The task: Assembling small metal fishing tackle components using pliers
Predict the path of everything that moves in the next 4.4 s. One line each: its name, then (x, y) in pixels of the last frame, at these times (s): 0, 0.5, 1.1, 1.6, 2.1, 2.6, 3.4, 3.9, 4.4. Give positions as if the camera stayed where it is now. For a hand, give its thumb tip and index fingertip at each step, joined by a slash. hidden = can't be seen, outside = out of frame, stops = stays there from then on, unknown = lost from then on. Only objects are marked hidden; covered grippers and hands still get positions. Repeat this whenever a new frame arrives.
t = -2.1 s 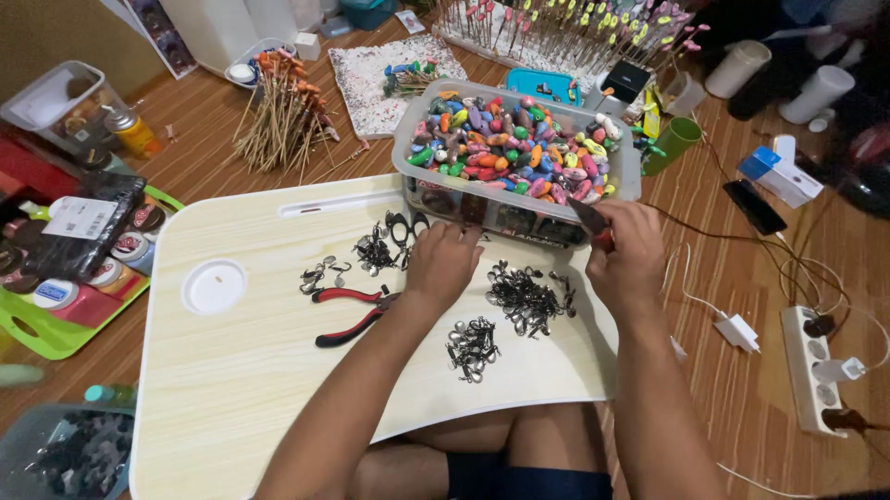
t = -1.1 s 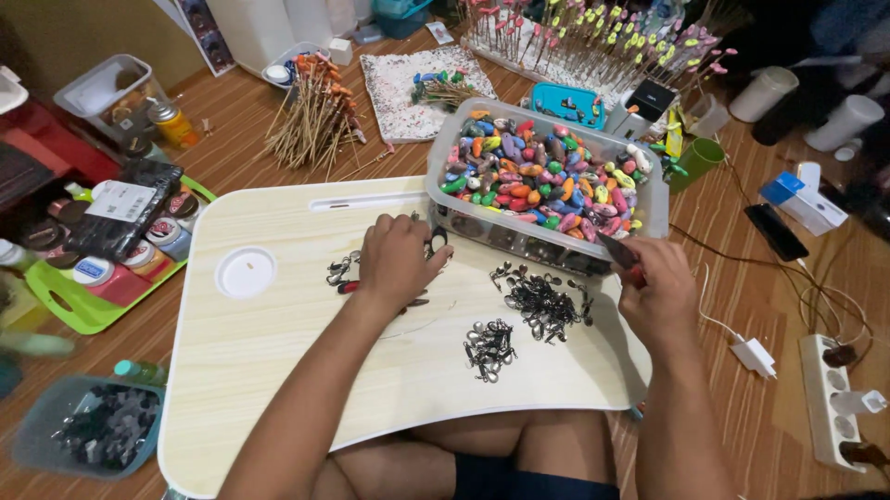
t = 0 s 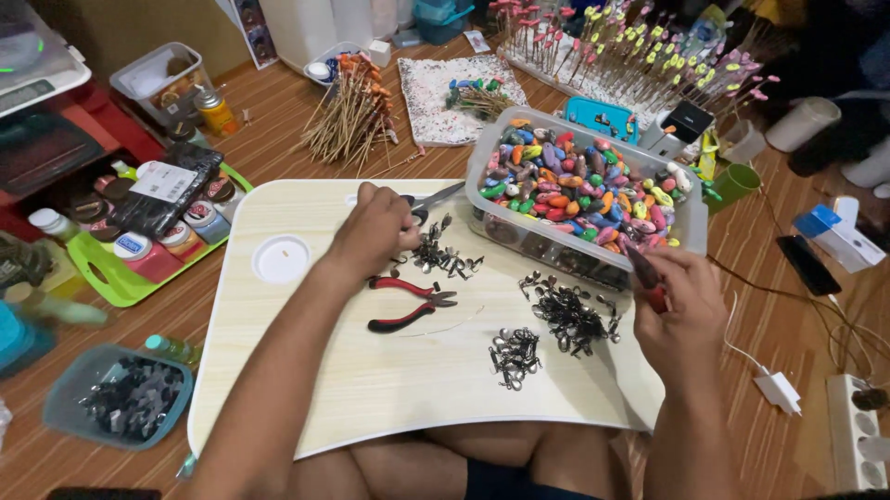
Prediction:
red-handled long-nose pliers: (648, 279) (515, 249) (484, 244) (480, 252) (488, 249) stops
black-handled scissors: (423, 204) (373, 202) (389, 200) stops
small bunch of metal spinner blades: (399, 258) (399, 258) (368, 269) (350, 269) (335, 266) (335, 266) (341, 261) (343, 257) (329, 260)
left hand: (416, 236)/(400, 231) (344, 228)/(341, 223) (366, 267)/(373, 259) (341, 274)/(353, 267) (305, 251)/(320, 241) (311, 248)/(319, 234) (330, 261)/(329, 239) (356, 272)/(362, 262) (340, 271)/(338, 265)
right hand: (639, 276)/(634, 259) (505, 267)/(500, 254) (474, 266)/(472, 256) (479, 273)/(475, 258) (487, 268)/(482, 252) (489, 266)/(485, 247) (476, 268)/(469, 250) (476, 271)/(472, 251) (488, 268)/(476, 246)

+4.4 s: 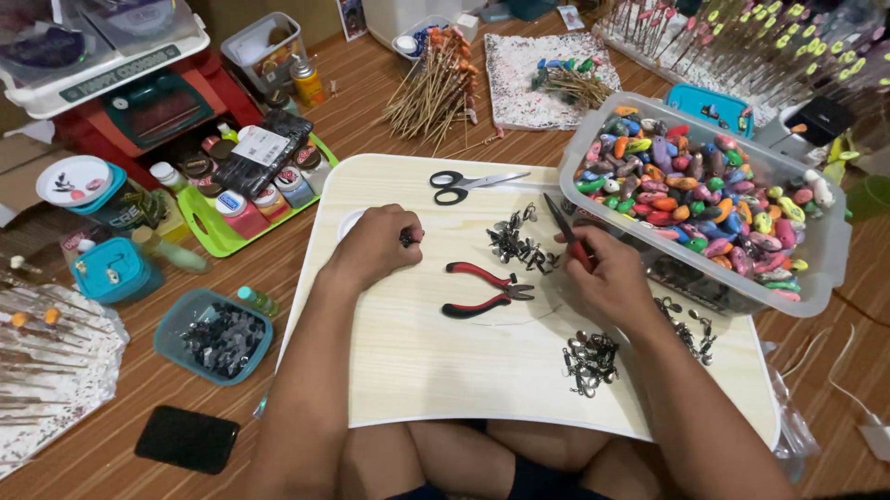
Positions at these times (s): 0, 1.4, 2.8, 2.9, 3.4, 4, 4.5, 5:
red-handled long-nose pliers: (572, 239) (571, 230) (573, 218) (574, 217) (574, 221) (576, 219) (570, 222) (570, 224)
small bunch of metal spinner blades: (407, 237) (363, 223) (371, 232) stops
left hand: (417, 250)/(415, 244) (375, 233)/(369, 221) (517, 247)/(513, 243) (529, 260)/(526, 252) (526, 253)/(518, 248) (536, 253)/(535, 250) (534, 236)/(540, 232) (527, 243)/(525, 230)
right hand: (569, 264)/(559, 240) (565, 261)/(557, 235) (567, 244)/(570, 230) (567, 243)/(570, 226) (567, 242)/(569, 227) (569, 240)/(567, 225) (552, 247)/(555, 235) (547, 241)/(554, 237)

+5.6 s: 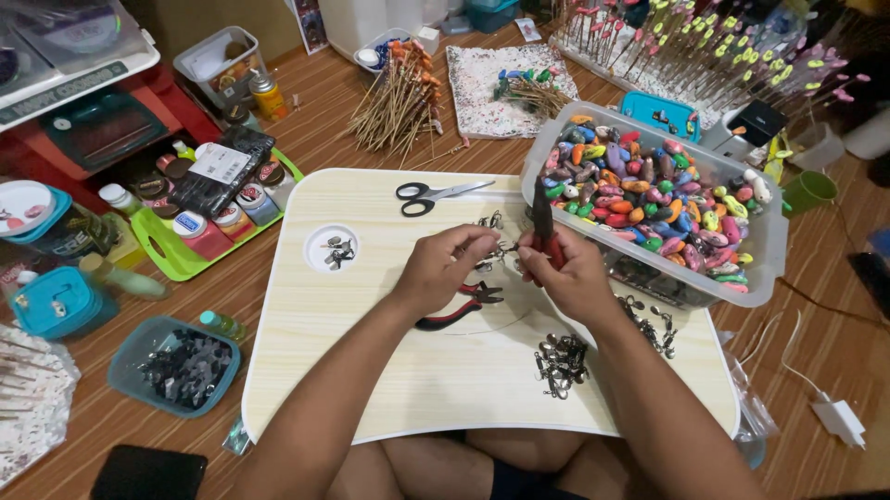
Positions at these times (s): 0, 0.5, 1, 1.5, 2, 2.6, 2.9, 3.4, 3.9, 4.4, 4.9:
red-handled long-nose pliers: (545, 231) (525, 253) (546, 247) (552, 244) (534, 257) (532, 259) (530, 259) (504, 269) (477, 299) stops
red and black curved-handle pliers: (467, 299) (467, 299) (468, 298) (441, 252) (444, 260) (445, 262) (444, 261) (408, 243) (395, 245) stops
metal swivel with spinner blade: (508, 249) (500, 256) (511, 240) (512, 242) (490, 249) (489, 253) (487, 252) (447, 234) (437, 237) (443, 238) (443, 241)
left hand: (492, 242)/(501, 238) (500, 257)/(500, 251) (464, 328)/(456, 281) (445, 274)/(436, 263) (443, 268)/(445, 275) (450, 270)/(445, 278) (453, 267)/(448, 275) (422, 242)/(400, 253) (409, 245)/(390, 252) (417, 249)/(392, 257) (422, 247)/(396, 258)
right hand: (523, 253)/(524, 245) (496, 264)/(508, 255) (514, 251)/(521, 252) (522, 251)/(521, 256) (503, 258)/(505, 264) (500, 261)/(504, 268) (499, 259)/(501, 265) (495, 287)/(483, 250) (485, 317)/(469, 252) stops

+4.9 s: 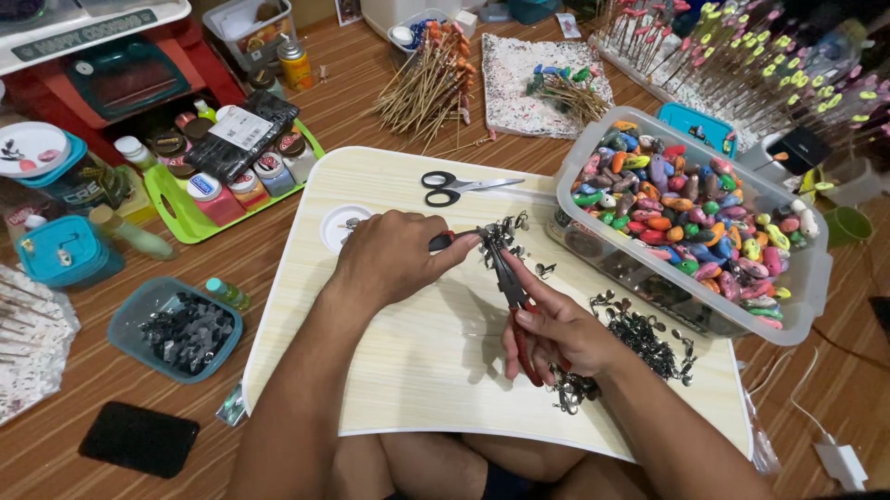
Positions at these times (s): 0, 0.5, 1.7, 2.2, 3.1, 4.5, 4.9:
red-handled long-nose pliers: (517, 300) (518, 300) (512, 297) (512, 297) (517, 294) (542, 299) (541, 300)
red and black curved-handle pliers: (442, 242) (446, 245) (447, 246) (451, 246) (456, 239) (450, 266) (453, 266)
metal swivel with spinner blade: (488, 237) (490, 247) (491, 241) (493, 243) (501, 234) (486, 283) (487, 283)
left hand: (469, 241)/(436, 248) (471, 243)/(437, 254) (472, 242)/(439, 259) (476, 244)/(444, 258) (481, 236)/(451, 242) (469, 275)/(438, 268) (471, 275)/(439, 269)
right hand: (522, 313)/(507, 252) (515, 330)/(504, 254) (515, 310)/(505, 249) (515, 309)/(507, 250) (513, 314)/(517, 242) (554, 315)/(529, 281) (553, 315)/(527, 284)

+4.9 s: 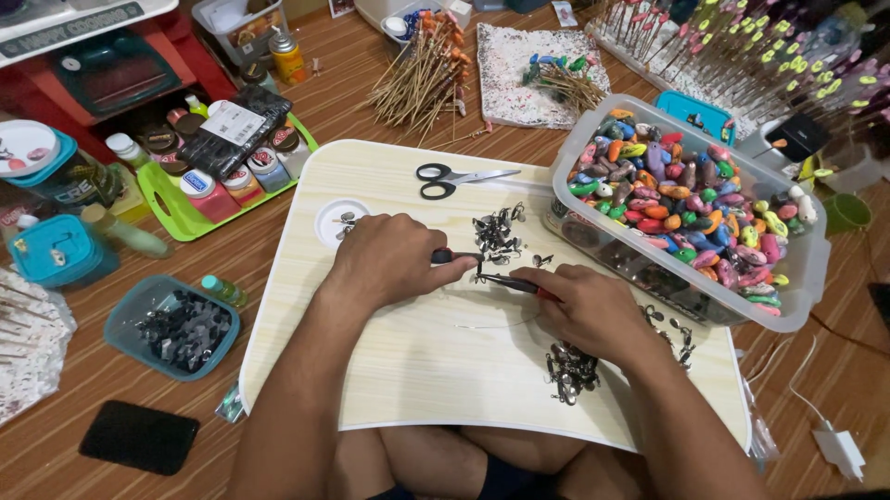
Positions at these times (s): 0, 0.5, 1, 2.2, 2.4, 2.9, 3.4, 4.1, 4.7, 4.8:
red-handled long-nose pliers: (534, 287) (540, 279) (542, 272) (571, 239) (572, 238) (568, 261) (557, 267) (557, 272) (548, 277) (548, 278)
red and black curved-handle pliers: (444, 256) (433, 244) (453, 251) (434, 239) stops
metal swivel with spinner blade: (480, 272) (477, 253) (503, 254) (520, 259) (526, 270) (514, 224) (517, 243) (516, 247) (510, 253) (511, 254)
left hand: (463, 264)/(431, 260) (454, 247)/(423, 249) (479, 245)/(448, 261) (510, 243)/(518, 245) (522, 268)/(519, 264) (494, 241)/(516, 216) (506, 259)/(520, 235) (503, 261)/(519, 241) (497, 266)/(515, 252) (496, 265)/(515, 252)
right hand: (546, 302)/(520, 272) (550, 297)/(529, 263) (509, 267)/(506, 258) (541, 246)/(536, 257) (540, 247)/(536, 259) (566, 281)/(552, 244) (569, 291)/(548, 256) (566, 291)/(547, 264) (548, 295)/(541, 286) (547, 296)/(540, 290)

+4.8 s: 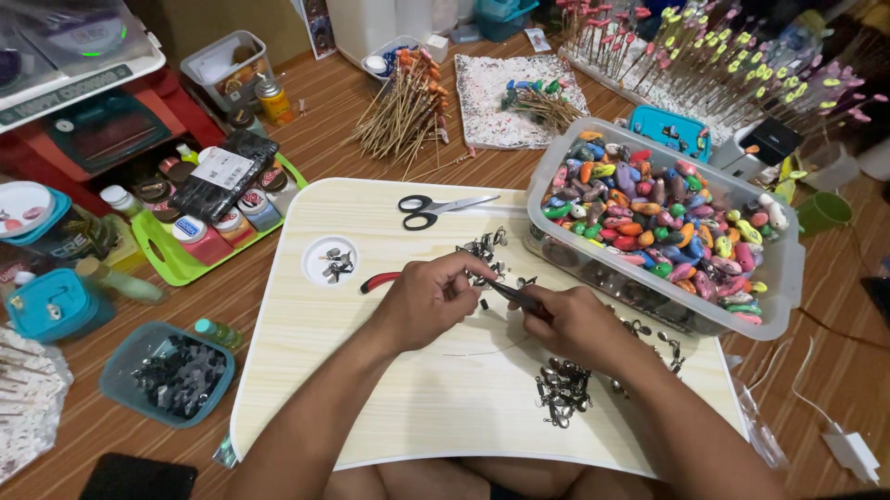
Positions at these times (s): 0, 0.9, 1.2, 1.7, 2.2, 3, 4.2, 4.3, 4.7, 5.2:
red-handled long-nose pliers: (528, 301) (535, 279) (544, 273) (555, 263) (520, 280) (550, 273) (539, 291) (531, 298) (547, 299) (531, 315)
red and black curved-handle pliers: (387, 279) (387, 279) (387, 279) (387, 279) (401, 295) (427, 281) (424, 282) (424, 279) (444, 286) (437, 280)
metal swivel with spinner blade: hidden hidden hidden hidden hidden (513, 265) (492, 286) (493, 288) (497, 288) (491, 292)
left hand: (473, 294)/(490, 279) (318, 254)/(326, 250) (328, 254)/(323, 243) (425, 278)/(419, 276) (406, 321)/(399, 277) (465, 282)/(470, 268) (480, 280)/(477, 281) (477, 275)/(475, 274) (483, 290)/(477, 286) (478, 288)/(476, 285)
right hand: (529, 319)/(522, 313) (543, 302)/(523, 271) (543, 295)/(533, 263) (539, 282)/(533, 259) (526, 296)/(527, 290) (523, 284)/(523, 280) (500, 301)/(506, 283) (501, 299)/(508, 283) (513, 288)/(511, 284) (497, 300)/(497, 298)

